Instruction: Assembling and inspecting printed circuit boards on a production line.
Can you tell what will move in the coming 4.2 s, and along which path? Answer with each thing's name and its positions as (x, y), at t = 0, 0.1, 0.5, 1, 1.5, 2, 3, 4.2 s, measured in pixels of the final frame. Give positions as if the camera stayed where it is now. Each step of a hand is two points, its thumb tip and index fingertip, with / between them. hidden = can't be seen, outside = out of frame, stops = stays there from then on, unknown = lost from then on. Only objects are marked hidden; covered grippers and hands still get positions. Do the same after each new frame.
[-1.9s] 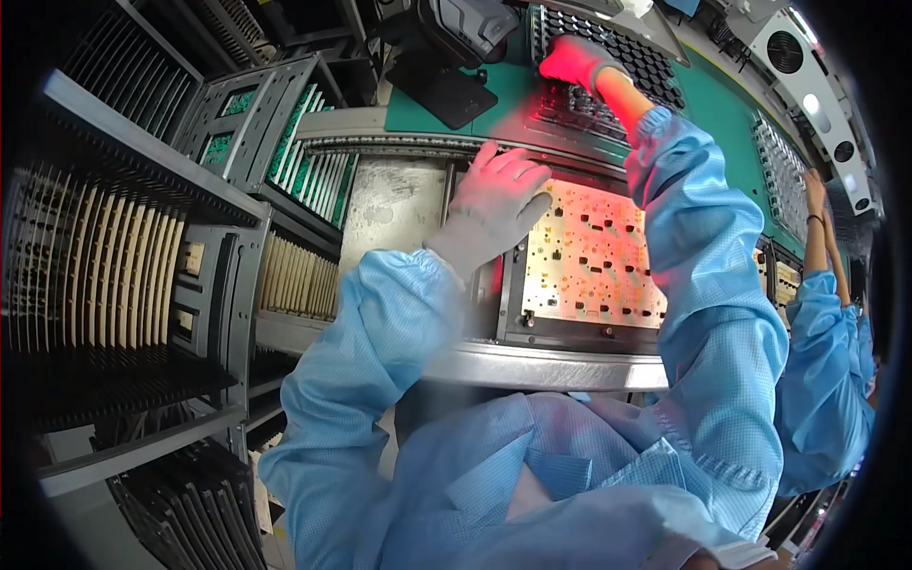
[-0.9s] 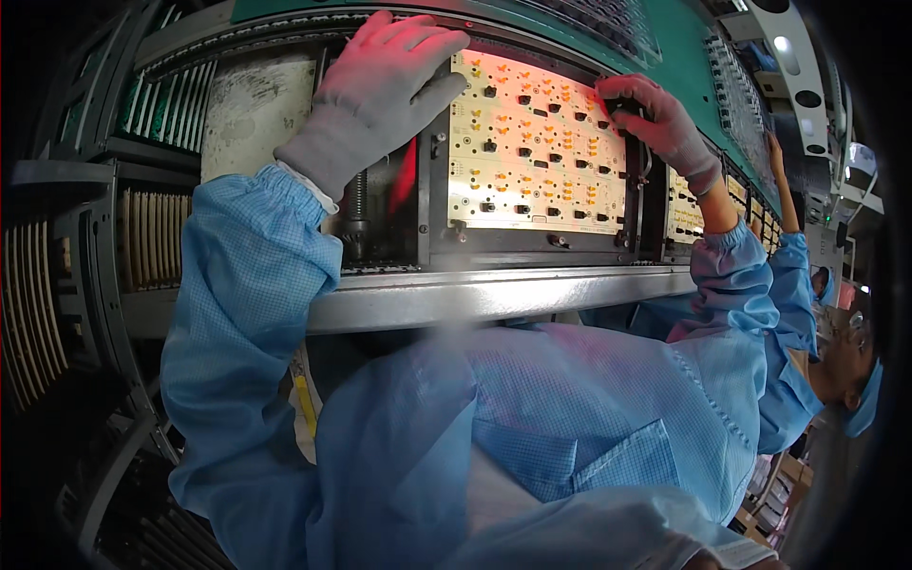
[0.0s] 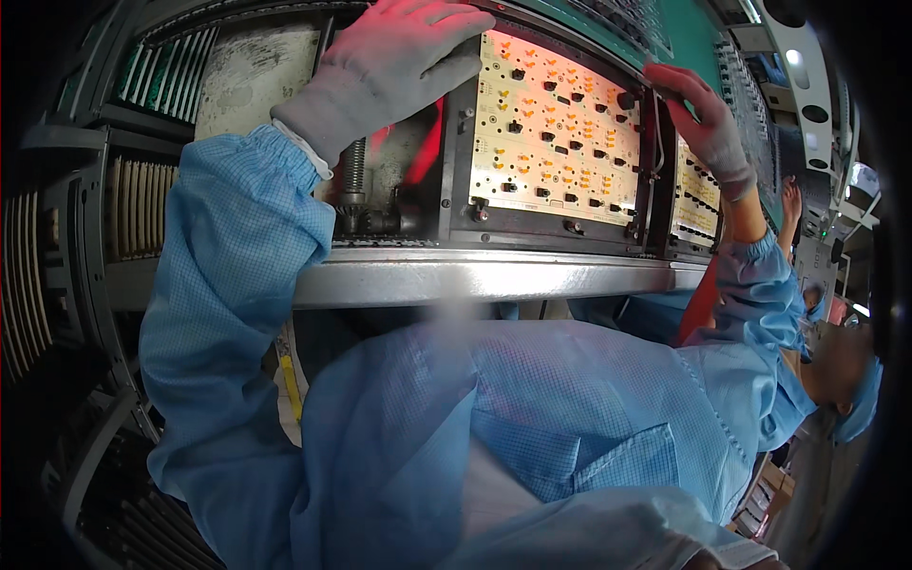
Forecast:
dark grey PCB carrier pallet: hidden hidden hidden (112, 520) outside (167, 349) (295, 89) (313, 117)
left hand: (480, 51)/(492, 21) (485, 38)/(492, 17) (144, 293)/(100, 286) outside/(158, 565) outside (105, 391)/(96, 346) (183, 105)/(203, 95) unknown
right hand: (668, 104)/(641, 73) (667, 100)/(644, 71) (322, 231)/(276, 225) (154, 527)/(113, 476) unknown

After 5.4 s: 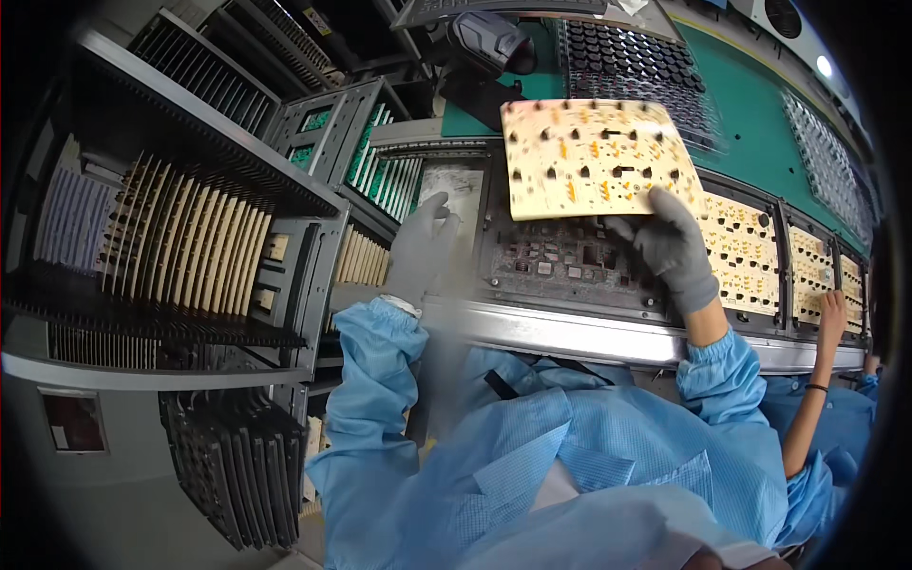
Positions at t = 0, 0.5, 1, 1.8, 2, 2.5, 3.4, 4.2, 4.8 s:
cream circuit board panel: (598, 160) (574, 177) (568, 252) (593, 226) stops
small round black component: hidden hidden hidden hidden hidden hidden (597, 71) (660, 187) (662, 187)
left hand: (451, 219)/(440, 198) (451, 214)/(443, 193) (537, 291)/(556, 266) (511, 288)/(520, 264) (508, 269)/(513, 262) (544, 166)/(529, 155) (549, 161)/(553, 154) stops
right hand: (676, 200)/(641, 167) (653, 118)/(606, 120) (661, 176)/(645, 163) (648, 238)/(649, 206) (662, 173)/(667, 160) (650, 284)/(685, 292) (591, 72)/(593, 65) (667, 195)/(646, 170) (675, 194)/(637, 157)

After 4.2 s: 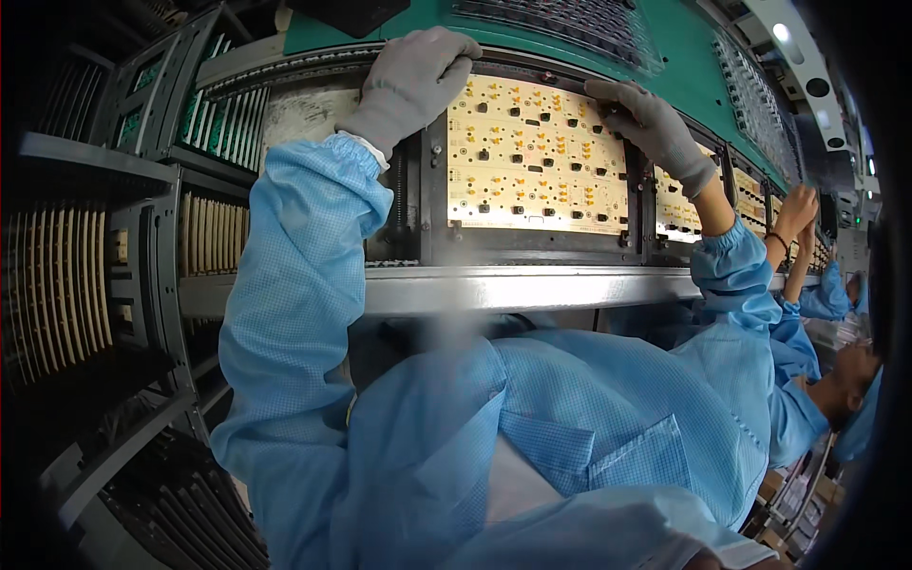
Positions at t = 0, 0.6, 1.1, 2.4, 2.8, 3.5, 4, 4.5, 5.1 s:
small round black component: (604, 108) (615, 109) (616, 110) hidden (627, 110) stops
left hand: (464, 58)/(471, 47) (465, 62)/(473, 51) (461, 62)/(473, 50) (463, 86)/(475, 64) (474, 81)/(486, 55) (477, 81)/(489, 54) (477, 85)/(488, 58) (464, 88)/(480, 54) (383, 213)/(386, 158)
right hand: (612, 118)/(590, 88) (621, 118)/(583, 71) (622, 121)/(581, 75) outside (536, 0)/(532, 2) (631, 162)/(613, 143) (635, 161)/(616, 138) (632, 156)/(608, 145) (608, 153)/(591, 138)

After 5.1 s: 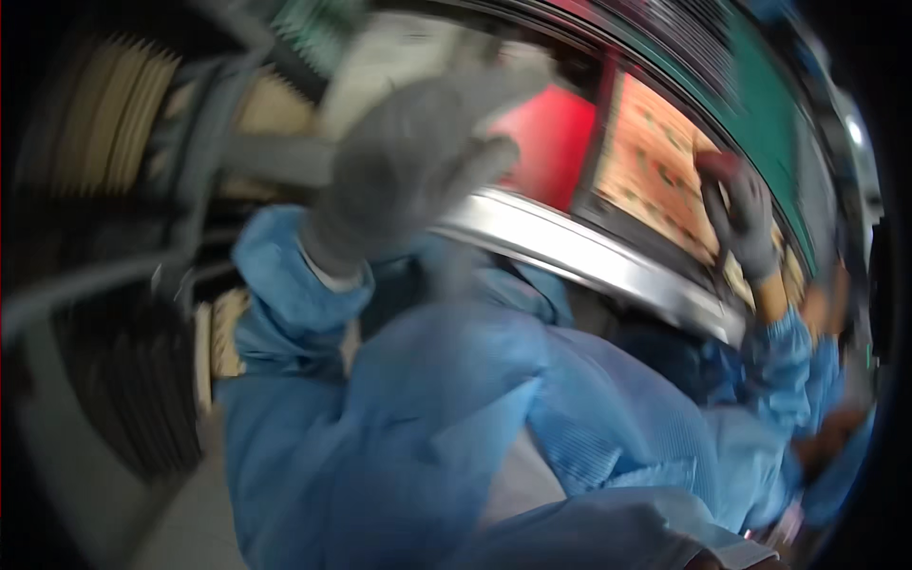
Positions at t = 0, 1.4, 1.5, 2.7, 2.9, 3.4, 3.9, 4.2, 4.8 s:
dark grey PCB carrier pallet: hidden (185, 271) (292, 163) (512, 83) (501, 73) (545, 88) stops
cream circuit board panel: hidden hidden hidden hidden hidden hidden outside (586, 12) (601, 50)
left hand: (484, 134)/(518, 74) (161, 422)/(143, 382) (163, 298)/(164, 241) unknown
right hand: (707, 185)/(698, 163) (218, 160)/(258, 14) (403, 95)/outside (612, 118)/(659, 68) (605, 126)/(649, 60) (541, 116)/(576, 47) (360, 136)/(369, 69) (576, 97)/(556, 66) (710, 50)/(690, 28)

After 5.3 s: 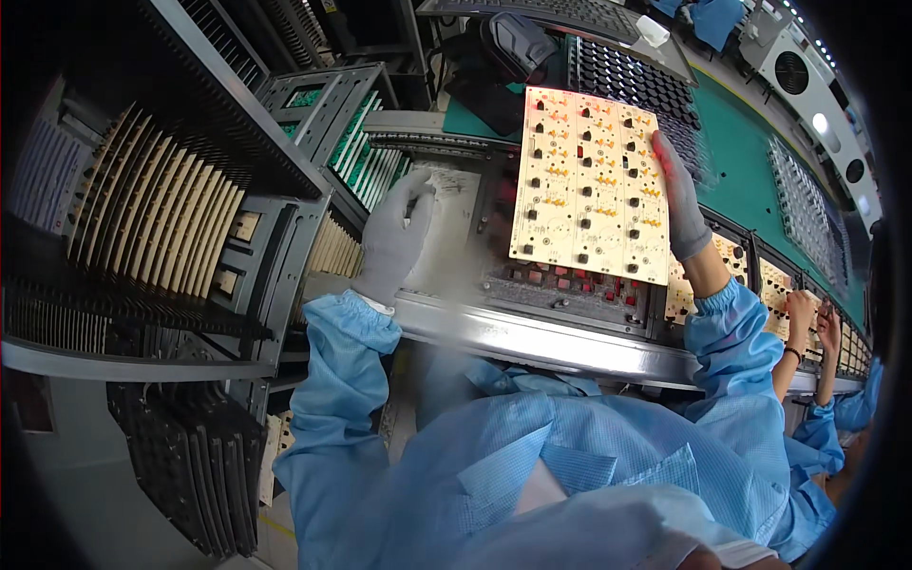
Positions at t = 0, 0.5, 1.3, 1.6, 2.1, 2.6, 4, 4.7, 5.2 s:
cream circuit board panel: (591, 182) (590, 266) (587, 242) stops
left hand: (427, 195)/(427, 175) (546, 296)/(568, 299) (507, 284)/(512, 268) (493, 280)/(496, 262) (476, 275)/(496, 269) (488, 271)/(508, 270) (552, 169)/(556, 154) (561, 165)/(563, 152) (559, 167)/(562, 152)
right hand: (656, 140)/(632, 131) (639, 210)/(626, 193) (639, 233)/(641, 204) (636, 184)/(644, 178) (650, 308)/(665, 297) (653, 304)/(645, 293) (664, 231)/(649, 201) (666, 227)/(644, 181) (663, 221)/(648, 172)

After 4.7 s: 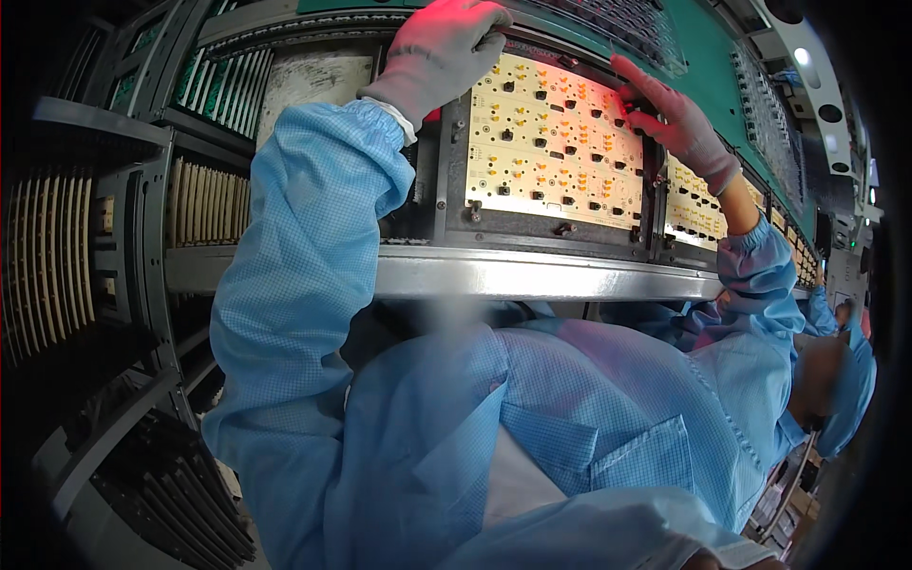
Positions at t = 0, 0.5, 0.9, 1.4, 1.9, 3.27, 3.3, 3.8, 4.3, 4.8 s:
dark grey PCB carrier pallet: hidden hidden hidden hidden hidden hidden hidden hidden (139, 485) (201, 503)
small round black component: hidden hidden hidden hidden outside (630, 134) (629, 134) (627, 138) hidden hidden
left hand: (503, 31)/(506, 14) (500, 33)/(504, 14) (496, 41)/(507, 20) (484, 68)/(491, 38) (151, 552)/(144, 559) (170, 509)/(171, 495) (170, 510)/(172, 495) (162, 518)/(161, 496) (182, 548)/(174, 536) (252, 567)/(232, 549)
right hand: (640, 119)/(616, 61) (636, 112)/(620, 51) (629, 101)/(621, 49) outside outside (637, 149)/(610, 110) (637, 147)/(610, 109) (632, 145)/(605, 117) (407, 155)/(363, 132) (153, 477)/(141, 446)

